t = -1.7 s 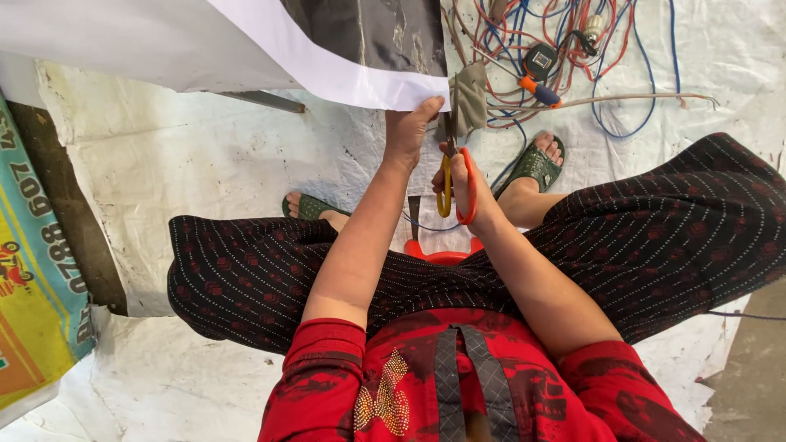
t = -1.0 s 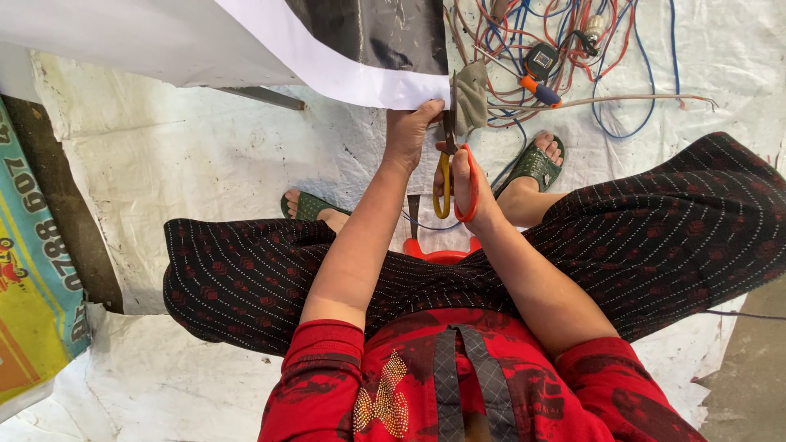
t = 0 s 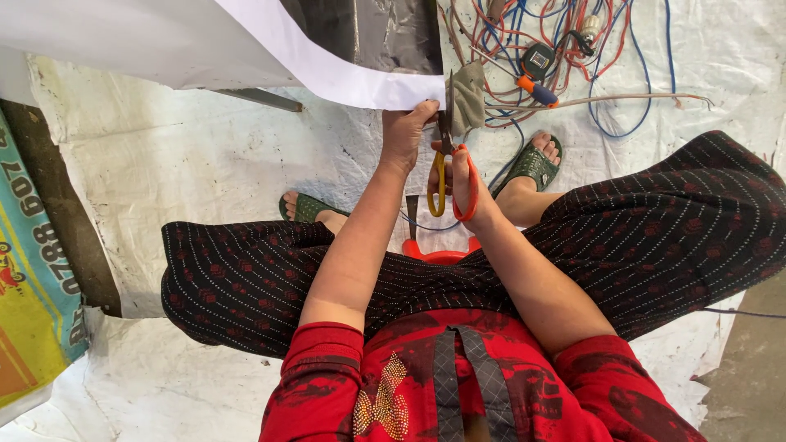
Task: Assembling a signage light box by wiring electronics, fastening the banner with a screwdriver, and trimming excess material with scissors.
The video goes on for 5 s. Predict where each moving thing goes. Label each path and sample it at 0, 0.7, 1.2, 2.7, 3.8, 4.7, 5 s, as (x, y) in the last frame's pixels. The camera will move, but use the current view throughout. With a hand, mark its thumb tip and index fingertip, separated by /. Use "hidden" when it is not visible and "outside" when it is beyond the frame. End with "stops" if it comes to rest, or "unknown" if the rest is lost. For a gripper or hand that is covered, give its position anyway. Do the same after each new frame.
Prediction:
scissors with orange and yellow handles: (447, 155) (447, 159) (447, 157) (447, 153) (448, 143) (452, 139) (454, 138)
left hand: (440, 101)/(429, 89) (438, 103)/(427, 93) (437, 100)/(429, 101) (439, 102)/(431, 101) (439, 106)/(429, 96) (446, 112)/(429, 92) (448, 109)/(438, 103)
right hand: (470, 148)/(436, 142) (463, 151)/(436, 151) (462, 155)/(435, 144) (456, 150)/(437, 144) (455, 142)/(435, 141) (456, 137)/(440, 145) (459, 135)/(446, 144)

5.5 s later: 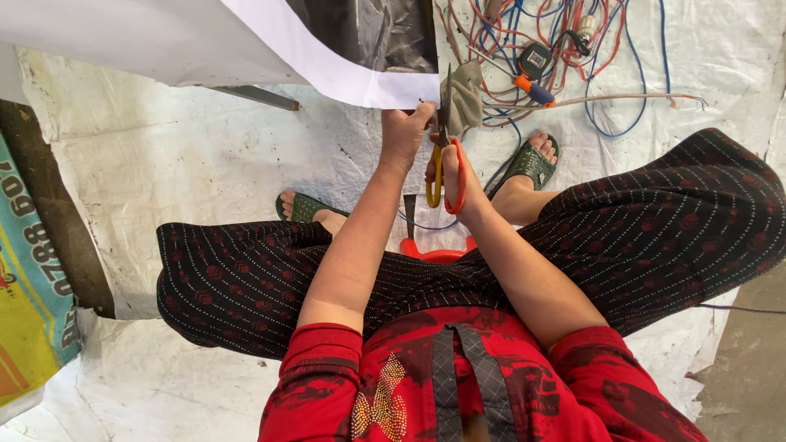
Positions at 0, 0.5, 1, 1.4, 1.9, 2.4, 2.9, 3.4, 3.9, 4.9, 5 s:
scissors with orange and yellow handles: (445, 146) (442, 146) (442, 146) (438, 150) (442, 151) (440, 147) (432, 153) (451, 144) (495, 100) (480, 100) (480, 100)
dark printed banner with white border: (352, 44) (352, 44) (352, 45) (349, 44) (353, 45) (343, 39) (318, 25) (323, 29) (259, 3) stops
left hand: (436, 107)/(425, 91) (437, 105)/(426, 88) (439, 105)/(427, 90) (439, 107)/(428, 97) (442, 105)/(435, 110) (401, 102)/(398, 112) (359, 117)/(357, 123) (371, 127)/(371, 133) (370, 213)/(362, 189) (362, 240)/(353, 206) (365, 236)/(354, 206)
right hand: (454, 144)/(432, 136) (450, 145)/(432, 136) (453, 143)/(431, 136) (466, 140)/(417, 162) (454, 145)/(432, 148) (422, 147)/(440, 137) (414, 154)/(442, 135) (438, 150)/(465, 133) (491, 108)/(508, 94) (521, 4)/outside (502, 9)/outside

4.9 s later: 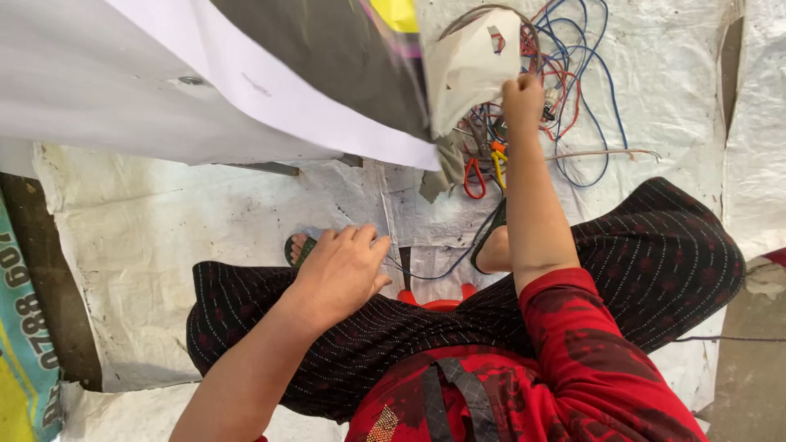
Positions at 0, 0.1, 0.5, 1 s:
white plastic bag: (472, 68) (457, 75) (458, 73) (437, 83)
right hand: (509, 82)/(510, 77) (495, 85)/(514, 62) (417, 165)/(427, 116) (408, 124)/(409, 104)

